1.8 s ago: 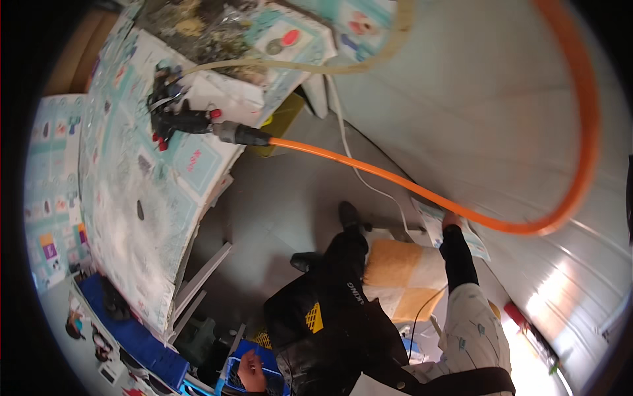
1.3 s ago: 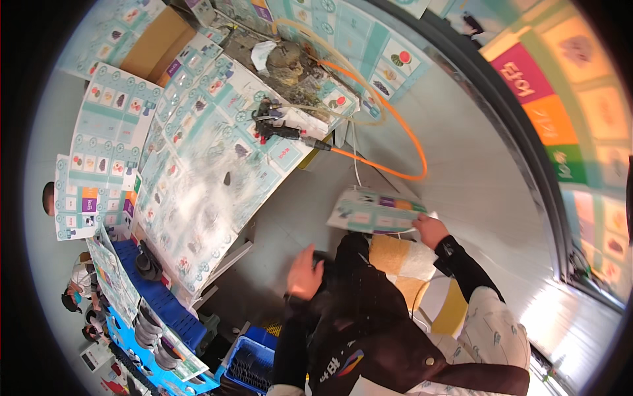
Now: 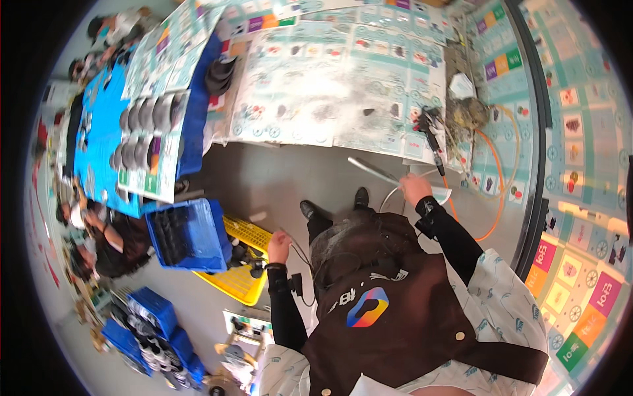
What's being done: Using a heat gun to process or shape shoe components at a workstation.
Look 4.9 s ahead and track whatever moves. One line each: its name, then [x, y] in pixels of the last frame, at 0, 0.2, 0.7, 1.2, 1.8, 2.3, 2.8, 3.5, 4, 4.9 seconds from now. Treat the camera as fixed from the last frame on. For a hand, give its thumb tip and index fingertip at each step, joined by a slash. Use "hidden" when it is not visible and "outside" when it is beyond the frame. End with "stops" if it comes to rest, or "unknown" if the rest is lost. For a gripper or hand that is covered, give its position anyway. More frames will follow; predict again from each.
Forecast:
folded teal printed sheet: [394, 179] [361, 201] [318, 218] [356, 181] [360, 185] [364, 188] [377, 191] [389, 163] stops
black curved shoe piece: hidden hidden [295, 138] [295, 138] [263, 135] [202, 132] [215, 120] stops
left hand: [288, 234]/[285, 231] [307, 222]/[300, 209] [309, 233]/[304, 227] [301, 156]/[289, 153] [309, 159]/[307, 159] [215, 154]/[212, 141] [211, 138]/[213, 123] [274, 259]/[269, 251] [299, 270]/[298, 263] [293, 273]/[293, 267]
right hand: [403, 187]/[405, 185] [381, 202]/[384, 198] [341, 212]/[343, 209] [375, 188]/[377, 188] [401, 183]/[403, 180] [393, 196]/[398, 195] [402, 196]/[405, 196] [408, 165]/[410, 166] [411, 159]/[415, 158] [410, 160]/[414, 158]

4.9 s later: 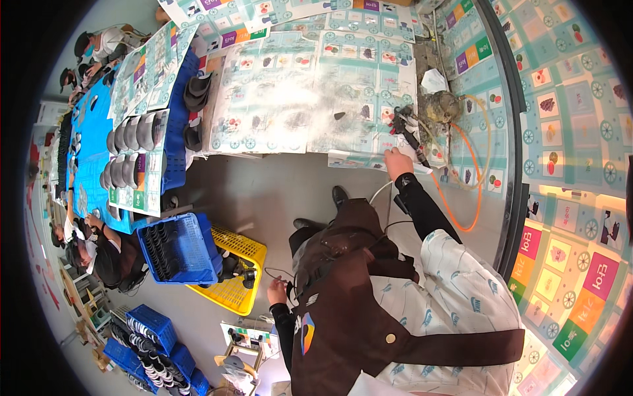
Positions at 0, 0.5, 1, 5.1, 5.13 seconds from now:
left hand: [280, 279]/[281, 273] [261, 310]/[261, 304] [284, 303]/[280, 301] [290, 298]/[288, 297] [290, 299]/[288, 297]

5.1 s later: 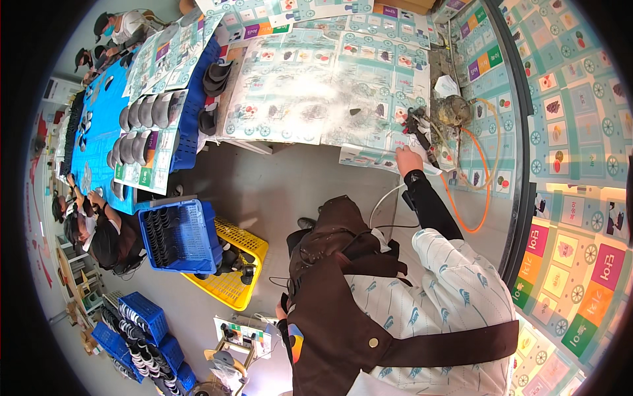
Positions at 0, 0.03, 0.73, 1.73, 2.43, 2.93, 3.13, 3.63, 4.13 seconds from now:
left hand: [289, 295]/[287, 294] [289, 295]/[287, 294] [289, 297]/[287, 295] [290, 296]/[288, 292] [291, 295]/[288, 290] [242, 284]/[229, 274] [222, 296]/[206, 284] [265, 288]/[265, 269] [267, 285]/[267, 267]

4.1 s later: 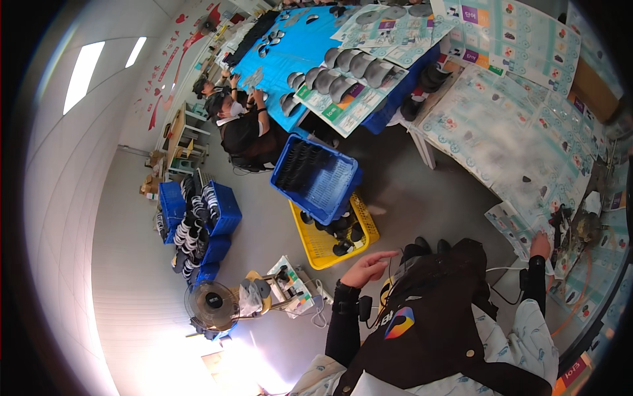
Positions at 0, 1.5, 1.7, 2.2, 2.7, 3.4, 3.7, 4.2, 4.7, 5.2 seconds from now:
folded teal printed sheet: [514, 230] [518, 231] [518, 231] [520, 233] [508, 239] [501, 255] [506, 251] [515, 259] [518, 261] [504, 266]
black spray gun with orange hose: [558, 224] [558, 224] [558, 224] [558, 224] [558, 224] [558, 224] [557, 229] [562, 260] [573, 258] [573, 258]
large stained printed cover sheet: [547, 163] [547, 163] [547, 163] [547, 163] [547, 163] [547, 163] [547, 163] [547, 163] [547, 163] [552, 180]
left hand: [386, 263]/[396, 250] [383, 263]/[393, 253] [384, 264]/[393, 253] [386, 262]/[396, 252] [451, 237]/[461, 215] [485, 241]/[485, 237] [493, 241]/[489, 236] [508, 248]/[502, 242] [509, 243]/[506, 239] [523, 235]/[531, 228]
right hand: [536, 237]/[540, 235] [535, 238]/[538, 237] [534, 237]/[538, 237] [536, 239]/[538, 238] [518, 253]/[518, 254] [548, 257]/[558, 254] [551, 251]/[559, 247] [550, 284]/[558, 281] [536, 285]/[538, 280] [505, 291]/[507, 288]

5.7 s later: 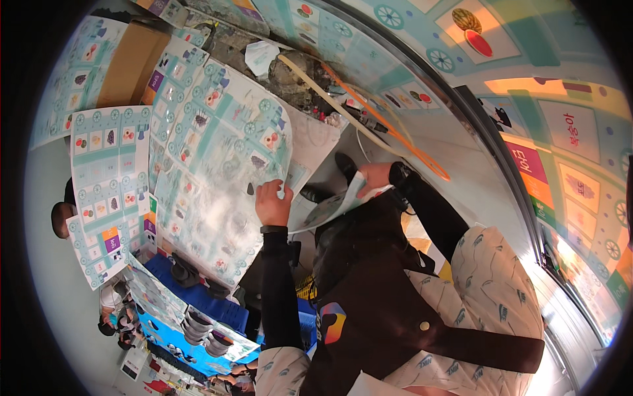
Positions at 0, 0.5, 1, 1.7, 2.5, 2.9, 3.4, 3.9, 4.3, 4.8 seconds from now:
folded teal printed sheet: [336, 204] [339, 171] [339, 161] [340, 166] [328, 160] [323, 170] [314, 180] [319, 173] stops
large stained printed cover sheet: [232, 129] [228, 130] [253, 123] [244, 140] stops
left hand: [286, 184]/[283, 182] [253, 185]/[251, 187] [302, 183]/[297, 181] [319, 170]/[306, 168] [323, 163]/[305, 168] [320, 176]/[305, 169] [298, 188]/[291, 195] [303, 260]/[308, 264] [305, 253]/[308, 254] [307, 266]/[310, 266]
right hand: [360, 194]/[357, 187] [377, 152]/[381, 143] [336, 129]/[350, 128] [342, 126]/[360, 122] [326, 156]/[335, 142] [324, 164]/[326, 145] [322, 162]/[325, 146] [344, 108]/[342, 98] [356, 135]/[353, 125] [353, 118]/[347, 102]

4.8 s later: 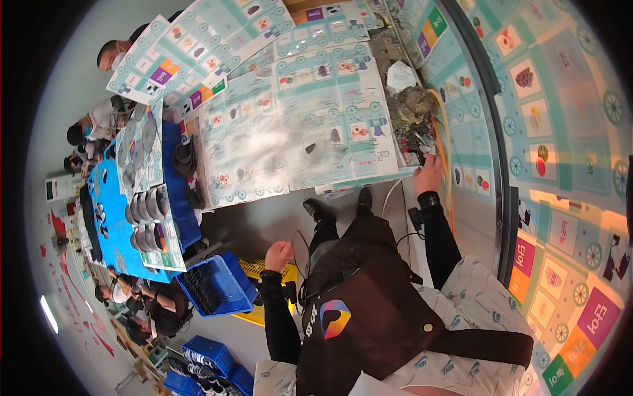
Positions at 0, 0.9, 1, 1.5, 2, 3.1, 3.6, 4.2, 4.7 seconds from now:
black spray gun with orange hose: [416, 147] [423, 134] [426, 136] [385, 189] [298, 203] [262, 156] [267, 171] [262, 178] [268, 174]
black curved shoe piece: [196, 198] [196, 198] [196, 198] [196, 198] [202, 189] [262, 161] stops
left hand: [289, 241]/[290, 244] [281, 260]/[283, 262] [281, 260]/[282, 262] [210, 210]/[208, 218] [201, 191]/[202, 194] [255, 162]/[255, 160] [256, 160]/[256, 159] [255, 157]/[257, 157] [260, 159]/[257, 157]
right hand: [418, 166]/[424, 153] [423, 148]/[433, 134] [427, 149]/[433, 138] [392, 200]/[384, 188] [299, 216]/[307, 198] [265, 163]/[269, 161] [273, 174]/[277, 171] [266, 178]/[270, 176] [271, 177]/[276, 175]

